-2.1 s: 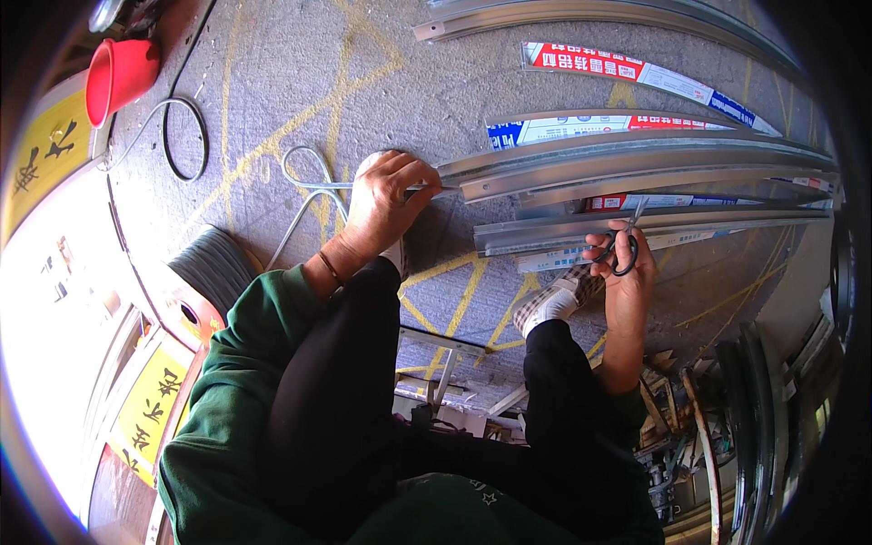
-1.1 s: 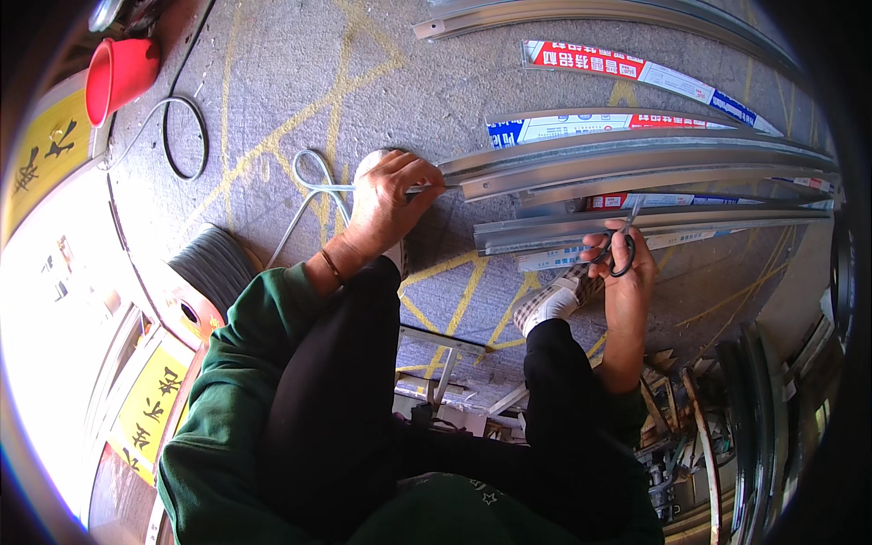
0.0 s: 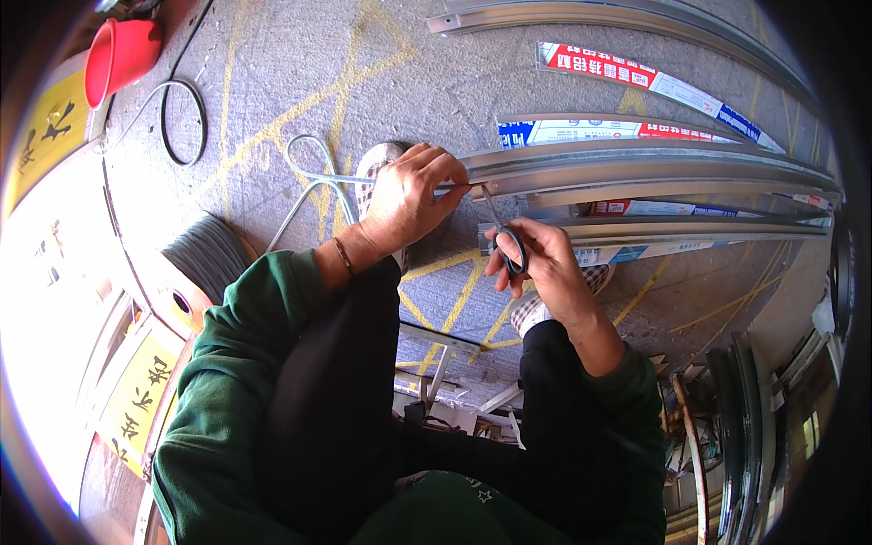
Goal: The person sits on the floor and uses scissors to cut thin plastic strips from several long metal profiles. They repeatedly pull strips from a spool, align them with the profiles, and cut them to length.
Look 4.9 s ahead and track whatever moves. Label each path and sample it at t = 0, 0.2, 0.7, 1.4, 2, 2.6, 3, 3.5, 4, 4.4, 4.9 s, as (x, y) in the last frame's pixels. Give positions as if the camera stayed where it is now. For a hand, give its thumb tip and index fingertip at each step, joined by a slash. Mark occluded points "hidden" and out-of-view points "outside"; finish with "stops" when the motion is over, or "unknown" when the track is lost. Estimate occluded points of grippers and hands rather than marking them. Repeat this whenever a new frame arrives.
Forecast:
black-handled scissors: (504, 236) (506, 237) (505, 235) (622, 221) (536, 231) (621, 224) (555, 233) stops
thin grey sealing strip: (334, 178) (336, 178) (335, 179) (317, 211) (327, 212) (337, 171) (354, 152) (430, 225) (350, 257) (307, 223) (275, 234)
red spool of grey strip: (204, 267) (204, 267) (204, 267) (204, 267) (204, 267) (204, 267) (204, 267) (204, 267) (204, 267) (206, 285) (253, 295)
long aluminium profile: (651, 169) (651, 169) (651, 169) (645, 168) (652, 168) (653, 167) (607, 162) stops
left hand: (461, 189)/(459, 180) (460, 188)/(458, 180) (462, 188)/(458, 179) (440, 196)/(437, 188) (483, 202)/(481, 170) (479, 199)/(484, 176) (485, 203)/(483, 169) (396, 234)/(401, 216) (218, 354)/(217, 353) (202, 306)/(221, 319) (114, 283)/(86, 279)
right hand: (502, 234)/(493, 247) (505, 236)/(495, 247) (500, 233)/(493, 243) (628, 222)/(609, 217) (538, 231)/(522, 230) (634, 222)/(612, 221) (556, 236)/(538, 231) (554, 230)/(539, 229) (561, 226)/(546, 227) stops

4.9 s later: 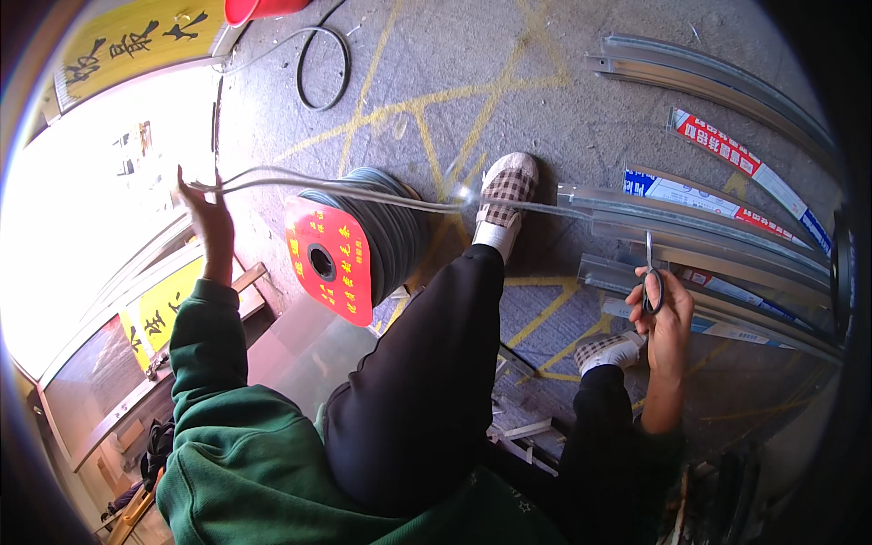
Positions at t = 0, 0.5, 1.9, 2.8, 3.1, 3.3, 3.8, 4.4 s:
thin grey sealing strip: (395, 198) (449, 165) (447, 160) (440, 210) (447, 183) (450, 171) (453, 175) (411, 169)
red spool of grey strip: (352, 245) (357, 243) (341, 220) (341, 220) (341, 220) (337, 209) (334, 219) (330, 221)
left hand: (214, 182)/(185, 167) (381, 244)/(384, 214) (429, 266)/(424, 253) (277, 199)/(300, 133) (296, 148)/(304, 147) (386, 215)/(385, 203) (433, 257)/(423, 252) (171, 133)/(173, 119)

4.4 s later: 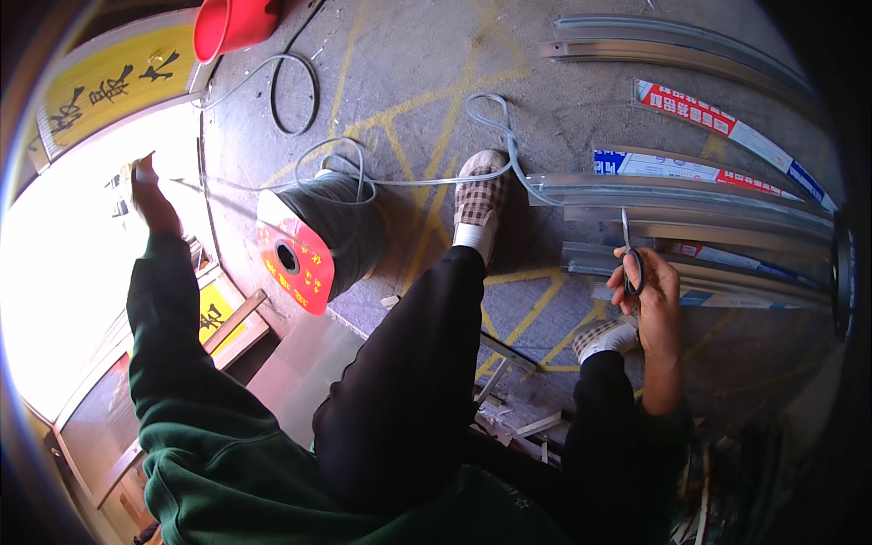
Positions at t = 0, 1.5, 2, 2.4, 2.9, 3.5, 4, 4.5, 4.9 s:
black-handled scissors: (629, 258) (628, 258) (622, 264) (621, 261) (699, 258) (669, 271) (658, 266) (686, 263) (690, 264)
thin grey sealing strip: (388, 181) (469, 169) (469, 169) (471, 168) (450, 184) (450, 169) (444, 172) (422, 177) (422, 177)
red spool of grey strip: (317, 241) (344, 205) stops
long aluminium profile: (688, 207) (688, 207) (732, 216) stops
left hand: (156, 174)/(156, 161) (411, 142)/(422, 115) (577, 228)/(587, 198) stops
right hand: (630, 258)/(619, 253) (629, 256)/(612, 256) (623, 259)/(607, 261) (621, 257)/(606, 259) (704, 258)/(689, 253) (679, 268)/(658, 264) (661, 262)/(644, 258) (688, 261)/(673, 255) (697, 264)/(682, 257)

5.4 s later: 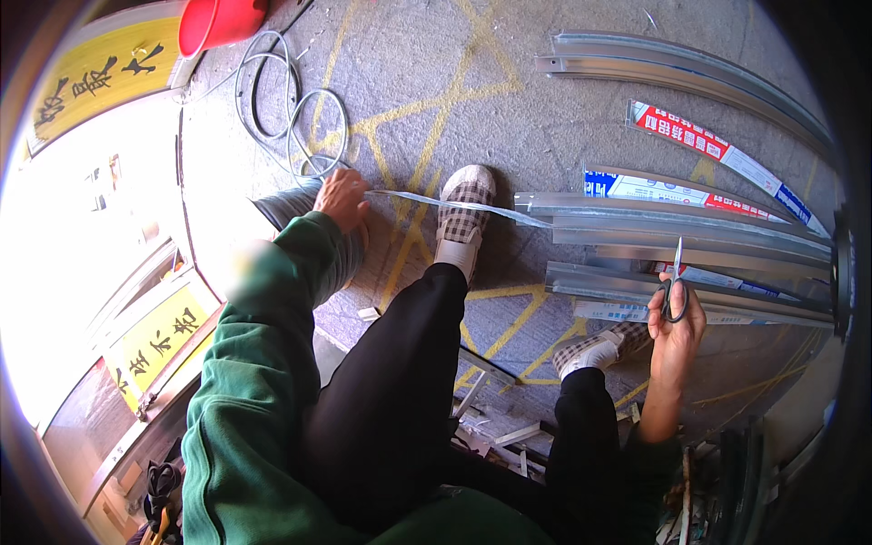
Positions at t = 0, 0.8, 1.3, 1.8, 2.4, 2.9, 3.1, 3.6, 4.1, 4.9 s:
black-handled scissors: (676, 286) (669, 284) (723, 280) (795, 277) (812, 270) (748, 283) (603, 310) (561, 278) (560, 270) (555, 277)
thin grey sealing strip: (395, 195) (438, 59) (489, 101) (502, 93) (470, 120) (408, 136) (415, 171) (392, 185) (390, 186) (386, 190)
long aluminium profile: (688, 228) (688, 228) (743, 245) (748, 248) (754, 252) (727, 244) (706, 232) stops
left hand: (358, 199)/(363, 187) (476, 194)/(501, 158) (553, 235)/(571, 220) (550, 236)/(570, 220) (546, 237)/(566, 219) (534, 255)/(540, 210) (521, 243)/(524, 222) (519, 237)/(516, 231) (514, 234)/(508, 232) (507, 218)/(506, 216)
right hand: (682, 286)/(667, 275) (674, 289)/(661, 276) (727, 276)/(713, 270) (802, 264)/(793, 268) (819, 255)/(813, 262) (763, 287)/(733, 272) (613, 312)/(588, 313) (555, 272)/(545, 283) (548, 262)/(552, 283) (542, 278)/(544, 281)

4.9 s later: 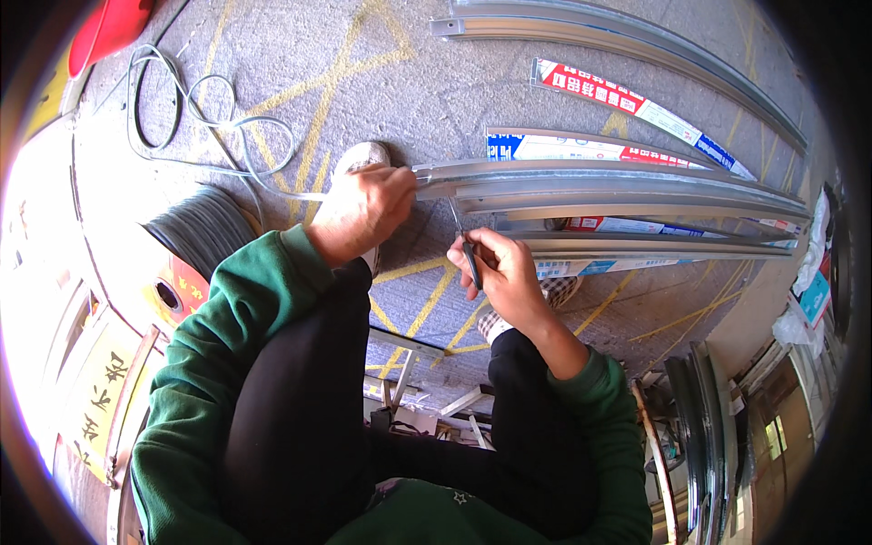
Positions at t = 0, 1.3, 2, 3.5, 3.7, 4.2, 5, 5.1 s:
black-handled scissors: (467, 249) (540, 261) (539, 260) (491, 252) (490, 254) (519, 259) stops
thin grey sealing strip: (272, 188) (287, 145) (289, 148) (298, 148) (298, 148) (295, 144) (309, 136) (312, 137)
left hand: (407, 195)/(405, 193) (440, 219)/(436, 216) (436, 216)/(436, 211) (442, 226)/(445, 214) (441, 229)/(444, 216) (420, 216)/(420, 211) (469, 208)/(482, 191) (468, 212)/(483, 193)
right hand: (454, 253)/(457, 255) (535, 259)/(521, 257) (542, 254)/(518, 255) (515, 238)/(474, 260) (511, 239)/(472, 257) (539, 250)/(501, 261) (539, 245)/(494, 261) (539, 247)/(492, 263)

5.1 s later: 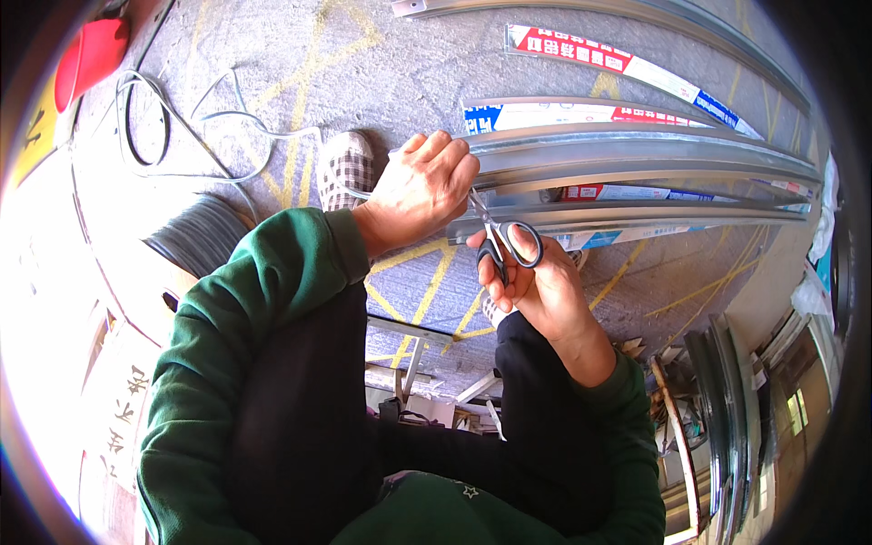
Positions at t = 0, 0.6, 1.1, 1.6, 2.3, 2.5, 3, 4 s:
black-handled scissors: (499, 237) (556, 230) (569, 237) (536, 237) (597, 238) (550, 242) (552, 239) (703, 206)
thin grey sealing strip: (279, 135) (300, 123) (304, 200) (285, 197) (297, 196) (303, 197) (301, 197) (243, 196)
left hand: (452, 190)/(462, 169) (453, 195)/(464, 182) (451, 196)/(463, 182) (453, 200)/(465, 184) (452, 199)/(464, 184) (454, 196)/(466, 186) stops
right hand: (525, 220)/(478, 241) (582, 223)/(546, 227) (597, 230)/(556, 236) (558, 229)/(516, 236) (619, 233)/(575, 238) (578, 233)/(529, 242) (576, 229)/(536, 233) (717, 207)/(693, 192)

